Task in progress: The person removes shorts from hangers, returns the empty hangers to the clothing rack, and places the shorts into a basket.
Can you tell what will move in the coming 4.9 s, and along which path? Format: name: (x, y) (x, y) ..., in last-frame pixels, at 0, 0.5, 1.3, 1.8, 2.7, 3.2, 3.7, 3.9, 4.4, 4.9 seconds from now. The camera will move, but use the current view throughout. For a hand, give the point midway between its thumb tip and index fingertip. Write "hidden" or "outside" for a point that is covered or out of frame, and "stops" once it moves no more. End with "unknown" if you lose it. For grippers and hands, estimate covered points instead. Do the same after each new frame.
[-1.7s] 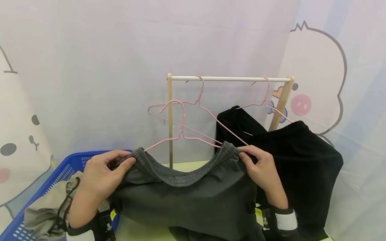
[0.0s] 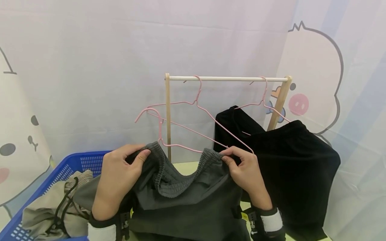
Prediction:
dark gray shorts: (181, 204) (178, 205) (180, 205) (176, 203) (172, 203) (171, 203) (162, 205) (161, 205) (164, 205) (169, 205)
pink wire hanger: (164, 146) (171, 148) (177, 150) (169, 149) (162, 150) (160, 149) (152, 145) (151, 145) (158, 147) (179, 150)
left hand: (151, 148) (159, 149) (164, 151) (155, 150) (149, 151) (146, 150) (137, 149) (136, 149) (144, 149) (165, 152)
right hand: (223, 156) (218, 152) (208, 158) (220, 157) (225, 164) (227, 163) (228, 162) (227, 162) (227, 155) (215, 157)

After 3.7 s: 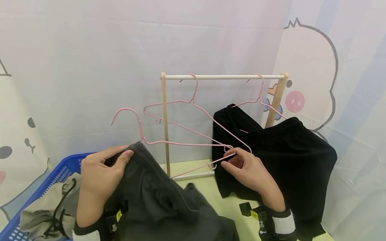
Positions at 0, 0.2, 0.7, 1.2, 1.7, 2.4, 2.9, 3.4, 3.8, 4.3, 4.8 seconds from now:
dark gray shorts: (160, 204) (159, 204) (162, 204) (167, 204) (170, 205) (168, 205) (163, 205) (161, 205) (158, 205) stops
pink wire hanger: (150, 145) (148, 144) (155, 147) (176, 150) (182, 152) (200, 148) (223, 146) (230, 147) (234, 148) (239, 146) (240, 145)
left hand: (134, 149) (133, 149) (141, 149) (162, 151) (168, 152) (165, 153) (147, 150) (139, 149) (134, 149) stops
right hand: (225, 160) (225, 160) (225, 153) (212, 156) (211, 157) (231, 151) (254, 147) (261, 149) (267, 150) (271, 150) (273, 148)

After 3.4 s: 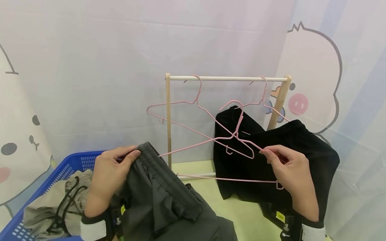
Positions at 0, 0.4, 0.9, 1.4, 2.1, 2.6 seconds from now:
pink wire hanger: (232, 149) (237, 149) (241, 148) (242, 146) (302, 125) (267, 117)
left hand: (142, 148) (138, 148) (133, 148) (135, 148) (137, 149) (141, 149)
right hand: (264, 151) (269, 152) (274, 152) (276, 150) (335, 147) (298, 121)

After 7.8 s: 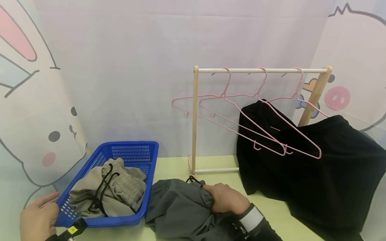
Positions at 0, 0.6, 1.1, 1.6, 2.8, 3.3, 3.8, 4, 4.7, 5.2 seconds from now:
dark gray shorts: (182, 210) (186, 194) (159, 136) (109, 167) (105, 185) (112, 183) stops
right hand: (210, 201) (205, 163) (187, 111) (139, 136) (138, 175) (170, 168) (238, 148) (263, 145) (330, 134) (349, 132)

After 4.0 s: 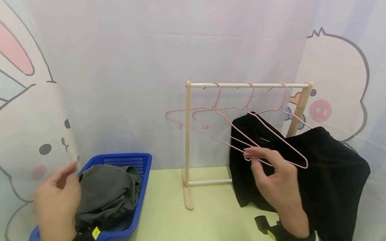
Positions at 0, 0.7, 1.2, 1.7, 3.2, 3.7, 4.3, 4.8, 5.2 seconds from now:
black shorts: (305, 174) (305, 174) (305, 174) (305, 174) (293, 174) (292, 174) (292, 174) (293, 172) (295, 172)
pink wire hanger: (282, 113) (282, 113) (282, 113) (282, 113) (280, 113) (280, 112) (281, 113) (289, 109) (296, 108)
left hand: (75, 168) (142, 152) (167, 155) (177, 156) (190, 157) stops
right hand: (251, 154) (313, 142) (330, 141) (341, 142) (334, 145) (334, 148) (334, 149) (346, 150) (355, 153)

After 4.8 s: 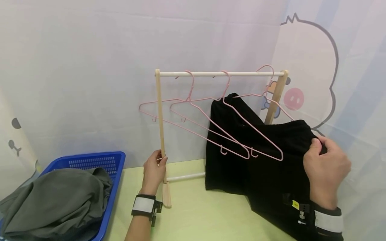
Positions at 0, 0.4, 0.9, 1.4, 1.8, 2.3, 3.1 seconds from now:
black shorts: (268, 163) (270, 163) (272, 169) (270, 173) (267, 181) (269, 194) (284, 210)
pink wire hanger: (265, 99) (271, 98) (272, 109) (271, 120) (271, 132) (282, 157) (295, 175)
right hand: (317, 138) (326, 140) (334, 149) (330, 159) (329, 176) (342, 203) (367, 227)

